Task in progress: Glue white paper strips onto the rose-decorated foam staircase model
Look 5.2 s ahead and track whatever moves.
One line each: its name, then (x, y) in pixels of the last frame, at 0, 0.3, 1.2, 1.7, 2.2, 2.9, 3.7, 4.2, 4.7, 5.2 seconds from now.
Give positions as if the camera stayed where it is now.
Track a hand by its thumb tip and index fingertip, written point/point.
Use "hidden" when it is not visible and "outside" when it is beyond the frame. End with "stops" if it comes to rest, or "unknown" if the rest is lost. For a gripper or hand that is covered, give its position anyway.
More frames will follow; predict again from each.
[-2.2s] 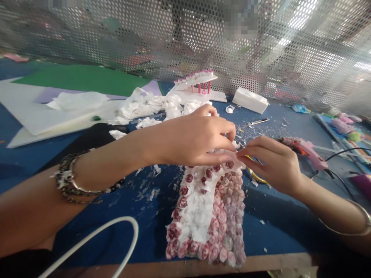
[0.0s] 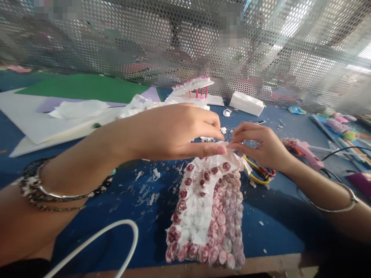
small white paper scrap: hidden hidden hidden hidden hidden hidden (232, 113) (246, 112) (271, 97) (271, 96)
left hand: (225, 152)/(220, 145) (221, 151)/(220, 149) (218, 144)/(217, 139) (219, 146)/(220, 145) (223, 155)/(221, 154) (208, 127)/(205, 118) (241, 121)/(235, 114) (251, 110)/(236, 127) (281, 78)/(258, 116) (288, 106)/(248, 124)
right hand: (233, 145)/(232, 146) (234, 145)/(226, 143) (229, 146)/(224, 145) (226, 146)/(226, 147) (232, 157)/(226, 151) (230, 134)/(224, 132) (234, 120)/(234, 125) (247, 114)/(250, 120) (282, 78)/(280, 98) (263, 118)/(265, 123)

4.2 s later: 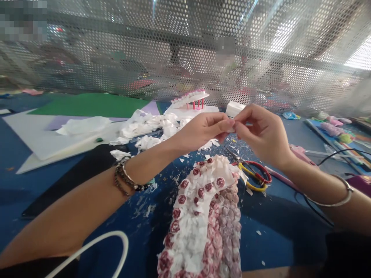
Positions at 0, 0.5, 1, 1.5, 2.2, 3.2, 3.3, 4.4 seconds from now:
rose-decorated foam staircase model: (203, 222) (203, 222) (203, 222) (203, 222) (203, 217) (208, 208) stops
small white paper scrap: (234, 123) (246, 113) (249, 111) (280, 150) hidden hidden hidden hidden
left hand: (237, 121)/(226, 137) (252, 98)/(238, 128) (263, 119)/(232, 135) (221, 83)/(212, 113) (215, 178)/(203, 167) (225, 180)/(211, 162) (226, 180)/(211, 163) (227, 179)/(211, 158)
right hand: (234, 125)/(238, 130) (253, 97)/(255, 113) (245, 129)/(249, 133) (273, 146)/(263, 161) (237, 147)/(230, 148) (239, 147)/(232, 149) (241, 149)/(231, 151) (245, 142)/(228, 135)

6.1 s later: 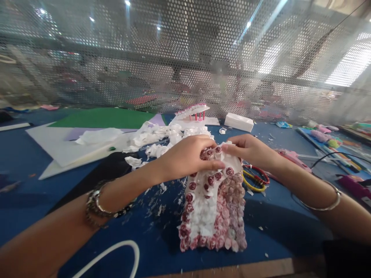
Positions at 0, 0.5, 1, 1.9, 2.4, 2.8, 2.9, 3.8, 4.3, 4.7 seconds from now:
rose-decorated foam staircase model: (213, 199) (212, 197) (211, 199) (211, 205) (212, 209) stops
left hand: (229, 165)/(210, 158) (218, 162)/(204, 160) (215, 162)/(204, 162) (217, 166)/(202, 163) (217, 168)/(203, 168) (216, 168)/(202, 168) (216, 168)/(202, 168) (217, 168)/(204, 167) (216, 169)/(205, 168) (216, 169)/(207, 169)
right hand: (219, 148)/(230, 159) (242, 130)/(242, 139) (241, 131)/(241, 139) (244, 135)/(245, 142) (242, 139)/(244, 142) (243, 137)/(246, 142) (244, 136)/(247, 141) (232, 169)/(241, 175) (222, 183)/(225, 184) (231, 162)/(230, 164)

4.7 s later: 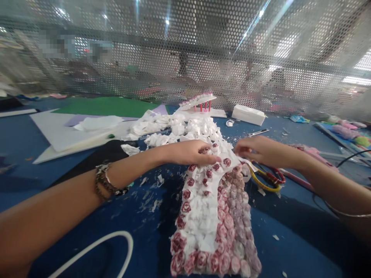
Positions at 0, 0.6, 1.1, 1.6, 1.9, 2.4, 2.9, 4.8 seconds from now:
rose-decorated foam staircase model: (214, 212) (214, 211) (214, 211) (214, 211) (214, 210) (214, 208) (213, 210) (222, 217)
pink hot glue gun: (311, 154) (311, 154) (311, 154) (311, 154) (311, 154) (311, 154) (311, 154) (312, 129)
left hand: (221, 161)/(211, 161) (220, 161)/(209, 161) (219, 161)/(208, 161) (221, 161)/(213, 158) (221, 160)/(212, 158) (221, 159)/(210, 158) (221, 159)/(214, 157) (214, 142)/(208, 154)
right hand: (240, 154)/(238, 157) (258, 132)/(260, 137) (261, 134)/(256, 137) (256, 129)/(260, 134) (261, 127)/(267, 135) (290, 143)/(284, 144) (301, 146)/(310, 156) (303, 142)/(319, 144)

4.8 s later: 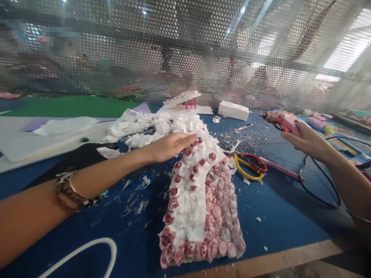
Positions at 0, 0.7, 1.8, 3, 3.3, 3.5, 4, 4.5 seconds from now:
pink hot glue gun: (286, 122) (257, 134) (254, 136) (256, 140) (256, 140) (257, 140) (252, 137) (246, 136)
left hand: (198, 139)/(194, 152) (194, 145)/(197, 154) (188, 143)/(197, 141) unknown
right hand: (280, 134)/(293, 134) (261, 155)/(266, 135) (267, 152)/(267, 136) (272, 165)/(272, 142) (276, 164)/(273, 141) (278, 162)/(274, 140) (269, 155)/(269, 139) (266, 153)/(266, 136)

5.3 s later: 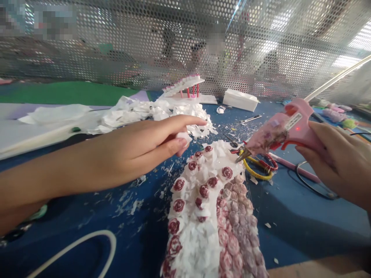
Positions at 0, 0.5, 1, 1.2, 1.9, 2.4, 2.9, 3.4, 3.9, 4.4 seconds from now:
pink hot glue gun: hidden (304, 115) (318, 119) (318, 119) (318, 119) (318, 119) (318, 119) (318, 119) (318, 119) hidden
small white paper strip: (186, 145) (188, 146) (194, 141) (204, 137) (240, 129) (231, 145) (221, 140) (225, 136) (226, 138) (239, 121)
right hand: (299, 151)/(297, 130) (301, 138)/(310, 133) (294, 128)/(299, 127) (265, 139)/(259, 110) (254, 130)/(253, 129) (238, 141)/(235, 142) (238, 144)/(237, 143) (240, 147)/(239, 146) (240, 147)/(241, 148) (251, 129)/(256, 112)

